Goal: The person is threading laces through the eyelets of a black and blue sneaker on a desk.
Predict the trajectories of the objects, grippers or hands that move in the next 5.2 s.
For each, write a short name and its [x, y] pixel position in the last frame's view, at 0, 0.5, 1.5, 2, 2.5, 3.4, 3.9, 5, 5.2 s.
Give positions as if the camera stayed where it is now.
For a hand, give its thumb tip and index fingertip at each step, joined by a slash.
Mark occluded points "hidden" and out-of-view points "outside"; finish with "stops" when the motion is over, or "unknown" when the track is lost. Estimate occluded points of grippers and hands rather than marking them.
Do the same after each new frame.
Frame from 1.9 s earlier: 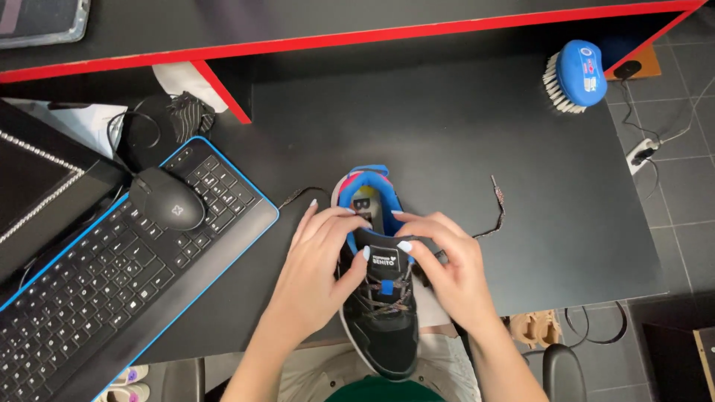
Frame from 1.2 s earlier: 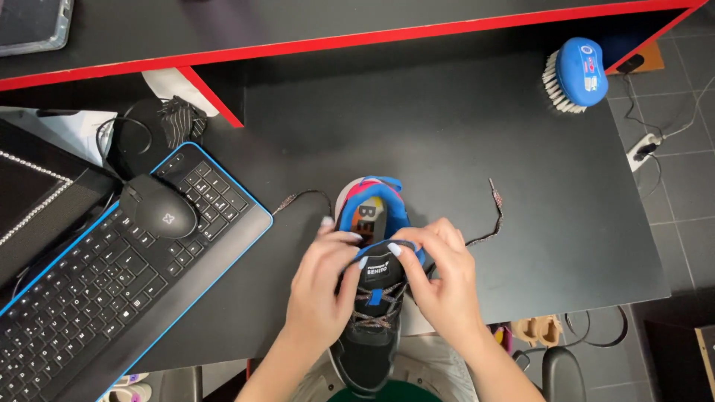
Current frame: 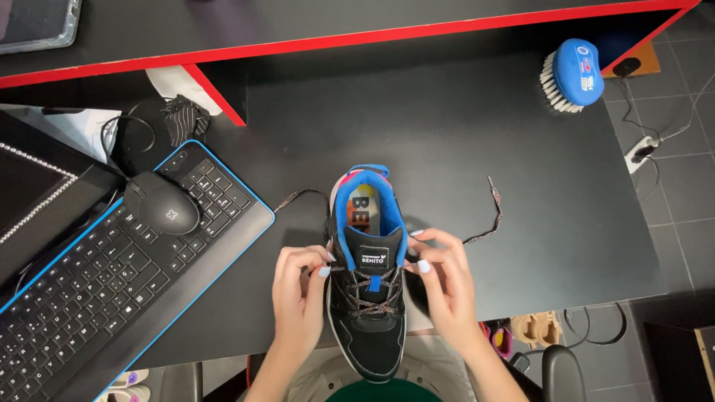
dark speckled shoelace: [371, 294] [374, 291] [367, 296] [343, 298] [341, 294] [345, 287] [350, 292] stops
left hand: [319, 265]/[325, 271] [321, 278]/[326, 271] [354, 268]/[335, 262] [334, 267]/[323, 249] [327, 264]/[322, 264] [243, 252]/[242, 251] [303, 254]/[309, 231] [316, 242]/[326, 258] [314, 250]/[315, 246]
right hand: [428, 264]/[413, 268] [490, 214]/[503, 194] [398, 284]/[394, 283] [358, 260]/[348, 245] [349, 260]/[337, 255] [379, 263]/[367, 237] [398, 267]/[378, 248] [384, 254]/[362, 255] [405, 257]/[376, 252]

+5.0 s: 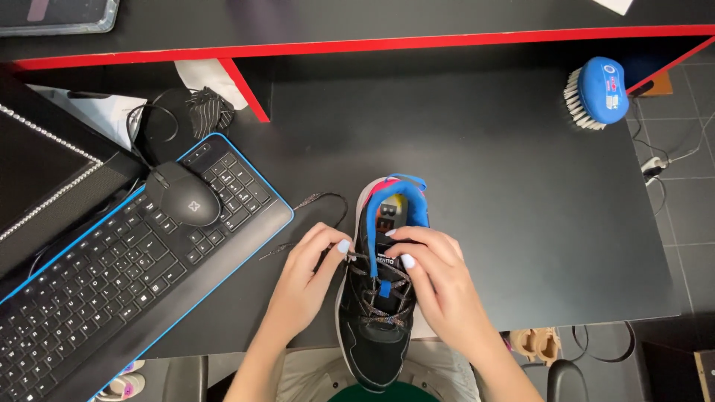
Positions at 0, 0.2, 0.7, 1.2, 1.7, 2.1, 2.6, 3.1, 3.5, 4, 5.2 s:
black and blue sneaker: [382, 281] [383, 282] [379, 284] [371, 278] [348, 282] [362, 277] [369, 289] [393, 279] stops
dark speckled shoelace: [382, 295] [383, 296] [354, 281] [320, 309] [328, 301] [301, 309] [356, 304] [403, 295] [409, 291] [405, 293] [387, 283]
left hand: [344, 242]/[351, 259] [341, 250]/[342, 246] [334, 296]/[337, 294] [232, 340]/[241, 339] [225, 374]/[235, 371] [200, 387]/outside [325, 317]/[342, 303] [399, 257]/[403, 259] [402, 251]/[412, 258] [395, 254]/[417, 255] [408, 288]/[394, 235]
right hand: [413, 259]/[389, 257] [436, 262]/[403, 256] [371, 301]/[363, 285] [347, 304]/[341, 301] [309, 332]/[296, 337] [319, 338]/[311, 336] [413, 310]/[400, 298] [443, 263]/[415, 259] [444, 260]/[416, 258] [439, 258]/[423, 253] [639, 263]/[649, 273]

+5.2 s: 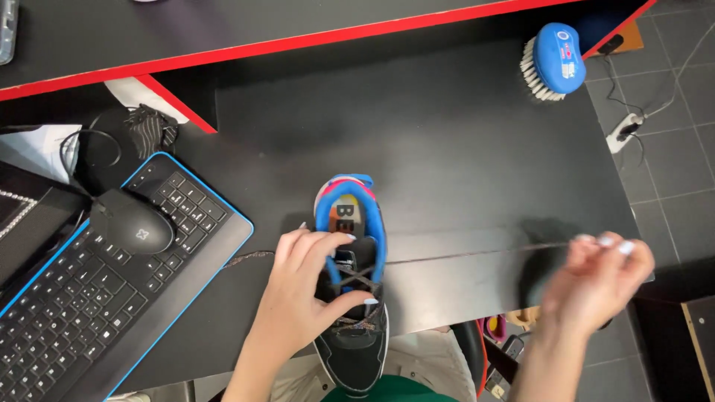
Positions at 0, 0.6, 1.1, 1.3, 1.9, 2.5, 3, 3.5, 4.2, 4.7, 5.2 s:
dark speckled shoelace: [357, 286] [360, 293] [358, 296] [355, 295] [355, 295] [362, 300] [363, 295] [351, 310] [351, 310] [351, 310] [344, 310]
left hand: [370, 294]/[350, 242] [343, 283]/[344, 276] [336, 283]/[341, 274] [340, 285]/[338, 272] [328, 290]/[328, 285] [357, 271]/[359, 270] [355, 269]/[355, 262] [331, 267]/[336, 243] [329, 271]/[334, 266] [320, 273]/[332, 269] [309, 276]/[298, 258]
right hand: [605, 237]/[615, 246] [397, 264]/[392, 257] [386, 270]/[388, 280] [399, 260]/[394, 268] [392, 264]/[391, 268] [386, 269]/[387, 273] [391, 267]/[393, 269] [353, 260]/[350, 234] [358, 251]/[354, 252] [376, 266]/[377, 266] [390, 262]/[387, 268]

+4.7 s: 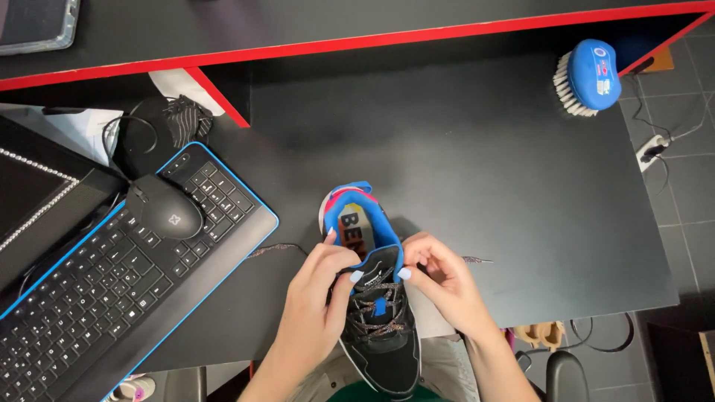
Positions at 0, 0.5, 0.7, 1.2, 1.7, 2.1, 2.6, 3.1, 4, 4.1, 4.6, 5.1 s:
dark speckled shoelace: [379, 308] [371, 309] [369, 307] [370, 297] [371, 310] [362, 331] [360, 321] [365, 320] [369, 302] [368, 299] [374, 303] [385, 297]
left hand: [349, 271]/[360, 268] [336, 273]/[326, 254] [332, 281]/[330, 279] [317, 281]/[320, 285] [346, 354]/[356, 355] [350, 358]/[371, 369] [359, 352]/[371, 340] [342, 318]/[355, 280] [363, 303]/[361, 285] [352, 294]/[360, 283] [362, 298]/[366, 291] [355, 296]/[362, 292]
right hand: [403, 268]/[403, 268] [415, 265]/[412, 271] [408, 267]/[404, 260] [428, 259]/[419, 264] [431, 341]/[424, 332] [373, 375]/[357, 360] [370, 336]/[371, 340] [387, 375]/[362, 354] [390, 290]/[386, 281] [388, 293]/[383, 278] [394, 296]/[395, 295] [516, 247]/[514, 261]

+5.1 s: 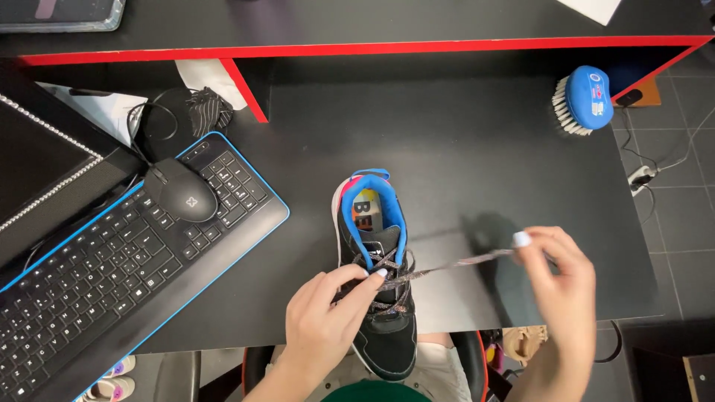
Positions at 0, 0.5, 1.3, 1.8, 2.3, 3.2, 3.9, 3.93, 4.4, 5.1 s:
dark speckled shoelace: [397, 278] [390, 280] [387, 272] [397, 281] [392, 286] [381, 281] [377, 286] [375, 285] [376, 283] [380, 280]
left hand: [367, 278]/[375, 273] [366, 287]/[365, 271] [361, 266]/[363, 265] [383, 279]/[380, 270] [376, 274]/[382, 268] [371, 284]/[373, 275] [349, 288]/[364, 282] [346, 285]/[362, 281] [350, 285]/[365, 275] [371, 291]/[370, 276]
right hand: [518, 242]/[515, 255] [432, 280]/[429, 269] [413, 264]/[416, 266] [426, 295]/[419, 295] outside/[427, 328] [388, 286]/[382, 278] [382, 276]/[373, 275] [382, 277]/[374, 275] [382, 276]/[378, 277] [391, 277]/[385, 274]

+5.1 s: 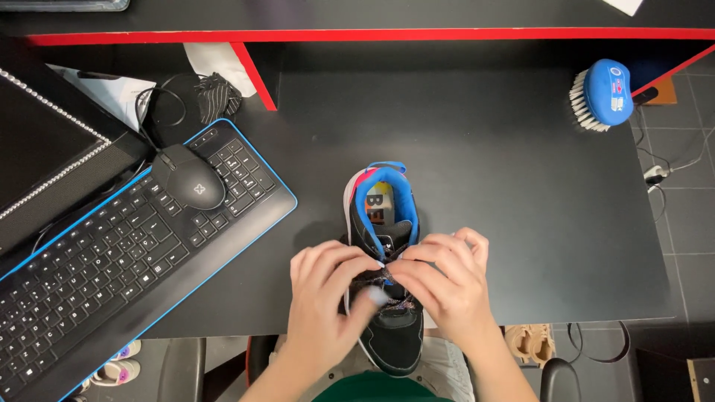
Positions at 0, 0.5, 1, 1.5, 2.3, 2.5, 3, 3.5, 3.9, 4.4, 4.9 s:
dark speckled shoelace: [388, 274] [388, 275] [392, 272] [397, 272] [399, 270] [399, 270] [398, 271] [395, 269] [395, 265] [396, 268] [402, 267]
left hand: [379, 284]/[378, 269] [378, 274]/[378, 270] [382, 279]/[388, 276] [382, 272]/[388, 275] [384, 269]/[388, 268] [383, 267]/[387, 266] [381, 265]/[382, 269] [355, 259]/[359, 262] stops
right hand: [399, 271]/[394, 268] [403, 267]/[395, 268] [409, 273]/[399, 271] [411, 278]/[413, 279] [424, 281]/[414, 267] [415, 276]/[411, 270] [431, 269]/[420, 264] [441, 255]/[434, 262] [433, 261]/[428, 254] [428, 264]/[423, 262] [473, 255]/[465, 259]

